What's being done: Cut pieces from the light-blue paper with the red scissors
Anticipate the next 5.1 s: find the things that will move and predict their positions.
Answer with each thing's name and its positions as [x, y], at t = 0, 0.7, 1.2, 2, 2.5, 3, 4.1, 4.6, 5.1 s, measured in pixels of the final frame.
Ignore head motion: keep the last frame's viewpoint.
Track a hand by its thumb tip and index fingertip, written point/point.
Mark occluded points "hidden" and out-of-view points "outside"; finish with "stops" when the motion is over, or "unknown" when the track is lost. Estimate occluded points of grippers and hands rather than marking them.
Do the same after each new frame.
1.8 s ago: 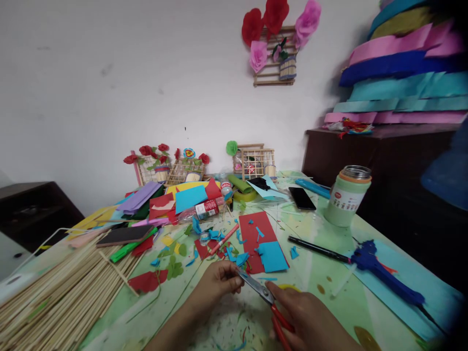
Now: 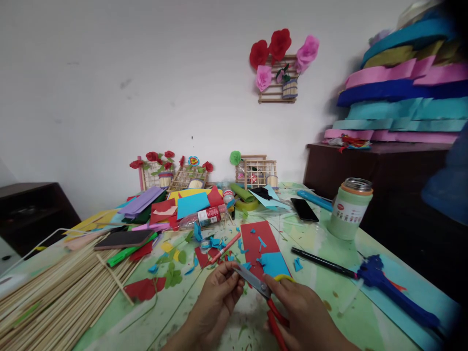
scissors with red and yellow handles: [269, 297] [268, 299] [268, 299] [275, 319] [281, 305] stops
light-blue paper square: [276, 264] [276, 264] [276, 264] [276, 264] [275, 269] [278, 269] [272, 274] [246, 333] outside
left hand: [242, 274]/[238, 268] [242, 274]/[238, 269] [242, 275]/[238, 269] [215, 266]/[217, 266] [210, 257]/[213, 257] outside/[264, 328] [260, 301]/[254, 276] [243, 333]/[238, 325] outside
right hand: [273, 317]/[261, 276] [272, 320]/[259, 278] [271, 316]/[259, 280] [285, 329]/[271, 310] [285, 282]/[278, 269] [287, 284]/[284, 276] [288, 272]/[286, 268] outside/[250, 347] outside

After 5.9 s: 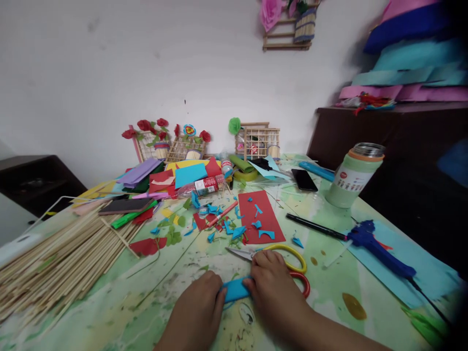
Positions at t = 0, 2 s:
left hand: [222, 287]/[222, 297] [221, 341]/[235, 306]
right hand: [247, 279]/[251, 279] outside/[243, 282]

